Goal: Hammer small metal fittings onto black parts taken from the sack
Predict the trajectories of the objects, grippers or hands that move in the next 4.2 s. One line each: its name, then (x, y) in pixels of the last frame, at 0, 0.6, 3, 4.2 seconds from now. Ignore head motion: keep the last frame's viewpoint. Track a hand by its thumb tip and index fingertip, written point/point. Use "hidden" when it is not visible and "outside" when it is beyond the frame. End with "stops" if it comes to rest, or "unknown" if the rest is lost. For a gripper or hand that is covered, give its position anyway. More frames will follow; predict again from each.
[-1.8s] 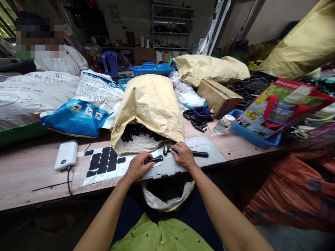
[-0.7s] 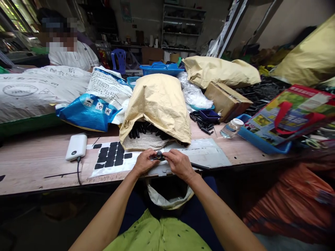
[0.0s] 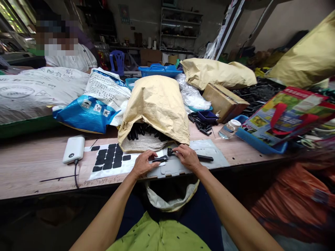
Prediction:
left hand: (159, 162)/(157, 158) (161, 167)/(161, 163) unknown

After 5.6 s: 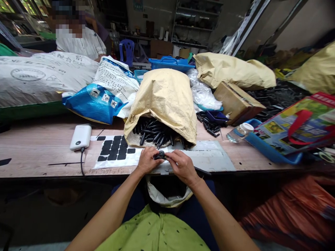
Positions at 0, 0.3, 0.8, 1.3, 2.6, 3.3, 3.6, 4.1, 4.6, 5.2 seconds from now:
small hammer with black handle: (185, 165) (189, 164) (199, 161) (198, 158) (199, 158) (199, 159) (201, 159) (187, 166) (197, 165) (201, 157)
slim black part: hidden hidden hidden hidden (143, 140) (163, 159) (164, 158) (160, 158) (164, 158) (165, 160)
left hand: (163, 159)/(160, 157) (164, 160)/(162, 156) (160, 161)/(162, 156) (163, 160)/(162, 157) (146, 143)/(143, 140) (165, 161)/(163, 157) (165, 161)/(163, 157) (165, 160)/(161, 159) (164, 161)/(162, 158) (166, 165)/(164, 162)
right hand: (169, 157)/(164, 154) (172, 156)/(168, 152) (183, 154)/(179, 152) (183, 155)/(181, 152) (184, 155)/(182, 153) (184, 155)/(182, 152) (187, 151)/(182, 147) (171, 159)/(166, 156) (180, 156)/(176, 153) (187, 155)/(184, 152)

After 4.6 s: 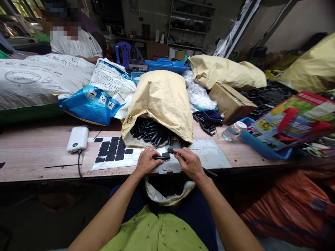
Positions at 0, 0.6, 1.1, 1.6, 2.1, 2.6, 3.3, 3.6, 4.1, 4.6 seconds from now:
small hammer with black handle: (193, 162) (197, 155) (198, 155) (198, 156) (198, 155) (198, 156) (198, 155) (198, 156) (197, 157) (183, 161)
slim black part: hidden hidden hidden hidden hidden (137, 135) (162, 156) (162, 156) (162, 156) (155, 156)
left hand: (161, 161)/(160, 157) (163, 164)/(161, 161) (160, 186)/(157, 188) unknown
right hand: (177, 155)/(173, 152) (184, 154)/(181, 151) (184, 154)/(182, 152) (184, 154)/(182, 152) (184, 154)/(182, 152) (184, 154)/(182, 152) (184, 154)/(182, 152) (184, 154)/(182, 152) (183, 153)/(179, 148) (168, 157)/(162, 154)

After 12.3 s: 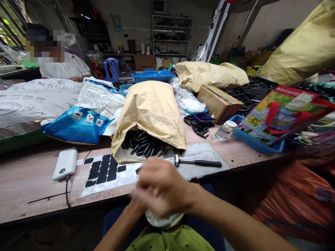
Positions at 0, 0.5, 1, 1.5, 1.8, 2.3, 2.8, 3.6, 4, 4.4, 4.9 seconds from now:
small hammer with black handle: (198, 162) (199, 163) (198, 172) (191, 182) (185, 185) (178, 190) (182, 190) (206, 172) stops
slim black part: hidden (150, 152) (157, 170) (161, 172) (164, 173) (163, 172) (164, 173) (164, 174) (175, 208) hidden hidden
right hand: (130, 196)/(146, 196) (195, 165)/(189, 159) (192, 170)/(188, 165) (190, 184)/(187, 175) (185, 188)/(181, 173) (181, 193)/(172, 177) (184, 191)/(176, 176) (200, 167)/(198, 160) stops

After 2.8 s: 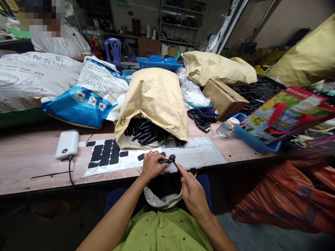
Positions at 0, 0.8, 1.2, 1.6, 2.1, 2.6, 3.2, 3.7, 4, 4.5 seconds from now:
small hammer with black handle: (183, 177) (205, 164) (207, 165) (207, 165) (207, 164) (207, 164) (181, 178) (182, 176) (186, 176) (203, 168)
slim black part: (165, 161) (165, 162) (173, 193) hidden hidden hidden hidden hidden hidden hidden
slim black part: hidden hidden hidden hidden (143, 141) (168, 159) stops
left hand: (168, 164)/(167, 160) (168, 163)/(166, 161) (172, 193)/(172, 192) (169, 180)/(171, 180) (145, 142)/(143, 140) (168, 163)/(167, 159) (167, 161)/(168, 158) (167, 162)/(167, 159) (167, 162)/(167, 159) (165, 164)/(167, 158)
right hand: (184, 178)/(178, 164) (200, 159)/(198, 152) (200, 158)/(198, 151) (200, 159)/(198, 151) (200, 159)/(198, 151) (203, 163)/(203, 157) (185, 183)/(180, 172) (185, 182)/(180, 169) (188, 180)/(184, 169) (204, 174)/(202, 163)

